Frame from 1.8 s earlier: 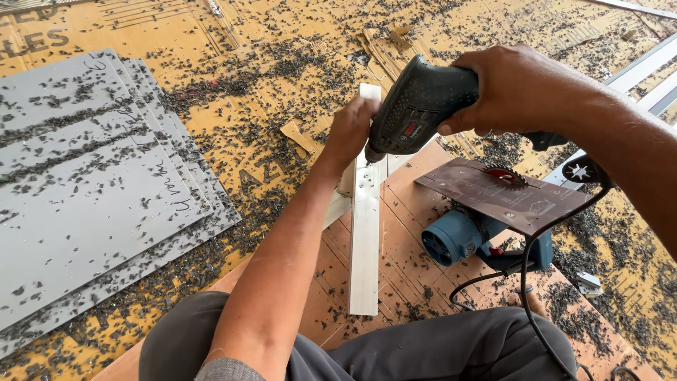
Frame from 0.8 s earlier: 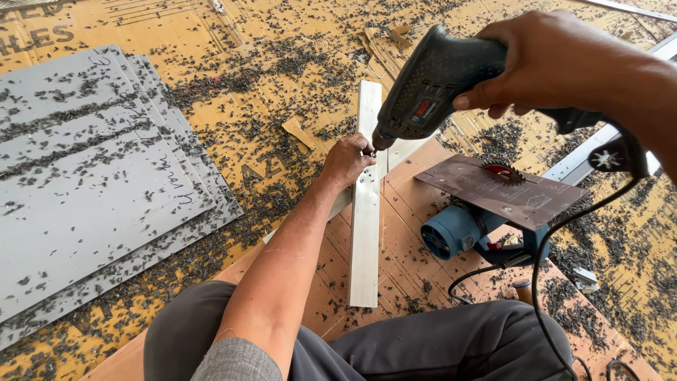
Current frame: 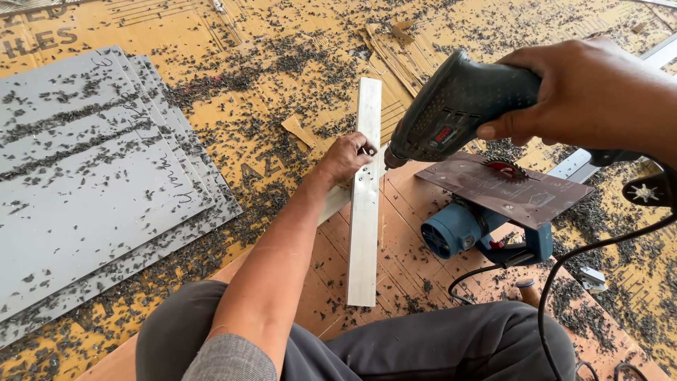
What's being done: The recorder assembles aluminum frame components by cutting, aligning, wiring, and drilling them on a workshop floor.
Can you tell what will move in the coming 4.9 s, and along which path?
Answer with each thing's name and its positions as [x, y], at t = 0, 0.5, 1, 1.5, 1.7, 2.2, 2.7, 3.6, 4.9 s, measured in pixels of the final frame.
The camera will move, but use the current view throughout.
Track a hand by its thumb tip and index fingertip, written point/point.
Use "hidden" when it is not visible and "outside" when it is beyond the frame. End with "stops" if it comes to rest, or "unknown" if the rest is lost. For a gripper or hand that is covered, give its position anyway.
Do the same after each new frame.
Bosch corded power drill: [460, 104] [456, 116] [473, 120] [441, 120] [435, 120] [431, 124] [450, 121] [426, 124] [434, 107]
left hand: [376, 160]/[372, 154] [379, 158]/[375, 149] [371, 168]/[372, 166] [321, 141]/[318, 143] [308, 159]/[302, 160] [352, 173]/[360, 164] [356, 176]/[354, 166] [360, 160]/[371, 152] [368, 182]/[369, 171]
right hand: [487, 138]/[506, 96] [484, 151]/[502, 104] [505, 160]/[519, 103] [467, 156]/[484, 113] [459, 155]/[476, 122] [457, 156]/[479, 122] [476, 159]/[499, 114] [448, 154]/[466, 117] [456, 134]/[479, 103]

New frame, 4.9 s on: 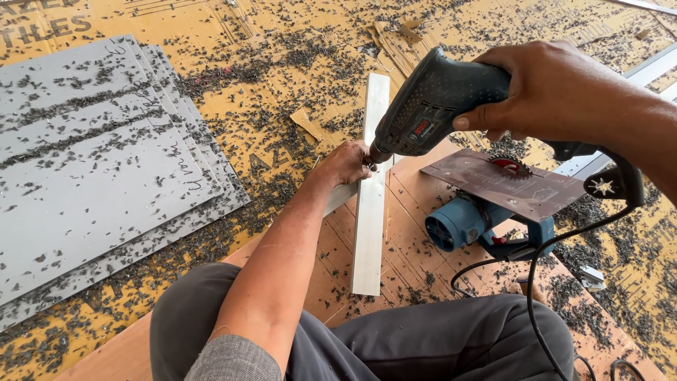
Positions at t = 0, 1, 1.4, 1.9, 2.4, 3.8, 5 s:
Bosch corded power drill: [437, 102] [438, 98] [434, 102] [424, 98] [431, 103] [447, 92] [548, 76]
left hand: [372, 178]/[372, 167] [300, 146]/[298, 150] [339, 132]/[338, 133] [365, 173]/[355, 167] [373, 183]/[351, 175] [374, 188]/[353, 175] [350, 92]/[338, 98]
right hand: [458, 128]/[482, 98] [461, 121]/[481, 96] [454, 127]/[471, 103] [446, 119]/[464, 106] [448, 129]/[469, 115] [468, 113]/[489, 101] [565, 124]/[603, 86]

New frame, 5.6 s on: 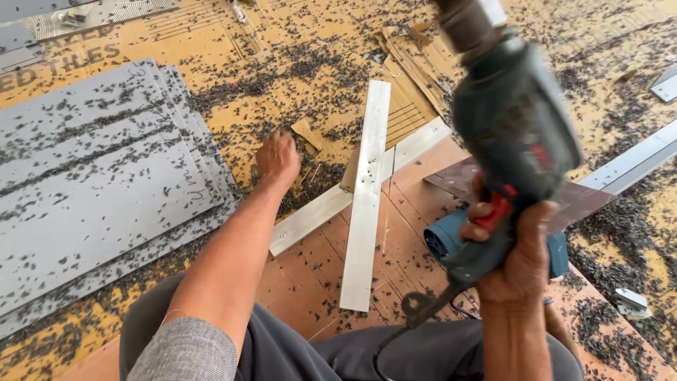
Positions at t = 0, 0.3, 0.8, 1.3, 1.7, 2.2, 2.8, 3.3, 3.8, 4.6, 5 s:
Bosch corded power drill: [515, 129] [470, 134] [510, 134] [495, 138] [482, 139] [481, 139] [481, 139] [479, 140] [481, 141] [474, 141] [475, 140]
left hand: [285, 149]/[282, 145] [312, 145]/[302, 142] [326, 192]/[321, 214] [340, 196]/[337, 205] [340, 196]/[341, 203] [338, 197]/[340, 203] [339, 197]/[340, 204] [291, 204]/[310, 218] [308, 207]/[292, 179] [306, 201]/[297, 172] [302, 199]/[291, 172]
right hand: [553, 208]/[501, 169] [490, 198]/[468, 173] [516, 212]/[486, 181] [502, 215]/[477, 181] [492, 211]/[469, 181] [491, 209]/[468, 180] [492, 209]/[468, 180] [490, 209]/[466, 180] stops

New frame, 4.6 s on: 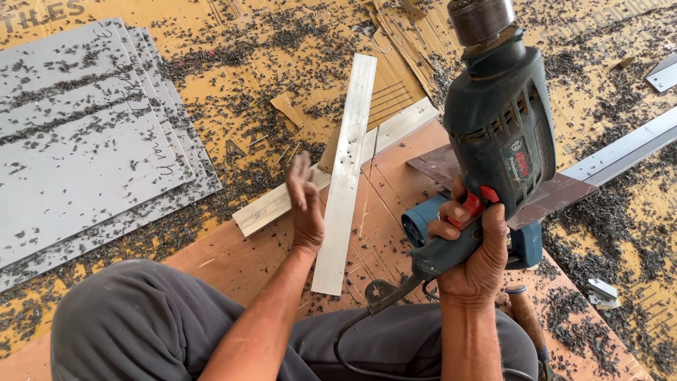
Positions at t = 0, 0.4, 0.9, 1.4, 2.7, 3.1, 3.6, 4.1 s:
left hand: [303, 189]/[295, 154] [299, 186]/[289, 154] [306, 187]/[297, 156] [301, 179]/[292, 153] [294, 174]/[287, 147] [300, 173]/[295, 148] [309, 171]/[303, 150] [291, 111]/[289, 114]

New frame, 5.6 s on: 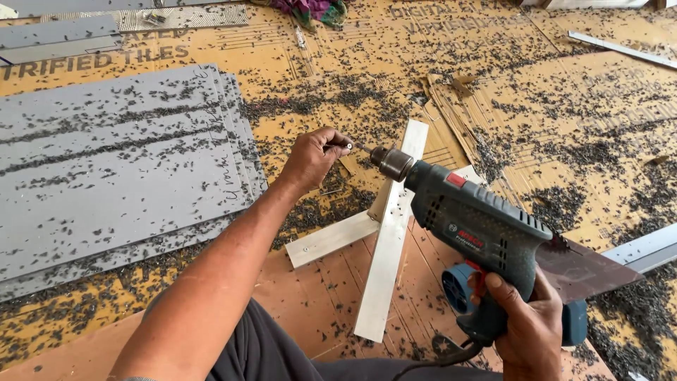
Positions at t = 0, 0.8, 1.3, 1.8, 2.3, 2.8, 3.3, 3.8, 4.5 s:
Bosch corded power drill: [474, 222] [475, 227] [549, 217] [501, 146] [492, 138] [485, 138] [485, 148] stops
small metal screw: [350, 146] [352, 156] [392, 188] [397, 194] [399, 194] [400, 196] [402, 200] [398, 201] hidden
left hand: [347, 150]/[349, 147] [356, 160]/[358, 158] [399, 189]/[393, 185] [406, 200]/[402, 199] [409, 203]/[404, 199] [410, 202]/[404, 199] [406, 206]/[405, 201] [451, 108]/[459, 119] [472, 123]/[470, 142]
right hand: [494, 275]/[494, 255] [497, 284]/[509, 254] [594, 275]/[620, 225] [539, 171]/[549, 124] [530, 157]/[534, 123] [523, 164]/[530, 124] [510, 183]/[531, 148] [512, 180]/[533, 149] [510, 184]/[533, 155]

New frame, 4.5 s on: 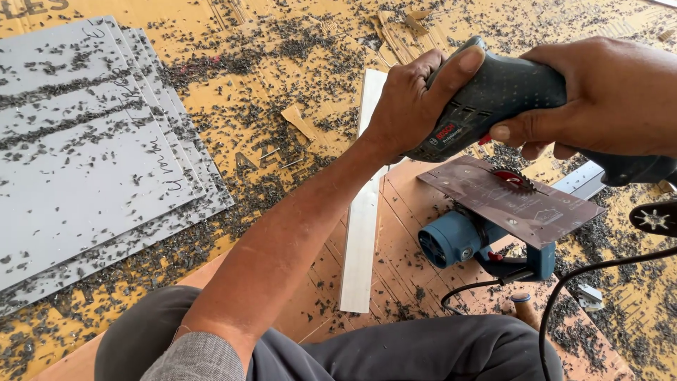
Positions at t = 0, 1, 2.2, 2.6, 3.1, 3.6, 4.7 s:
right hand: [497, 141]/[520, 105] [496, 141]/[525, 111] [502, 139]/[522, 100] [503, 139]/[526, 104] [496, 141]/[530, 116] stops

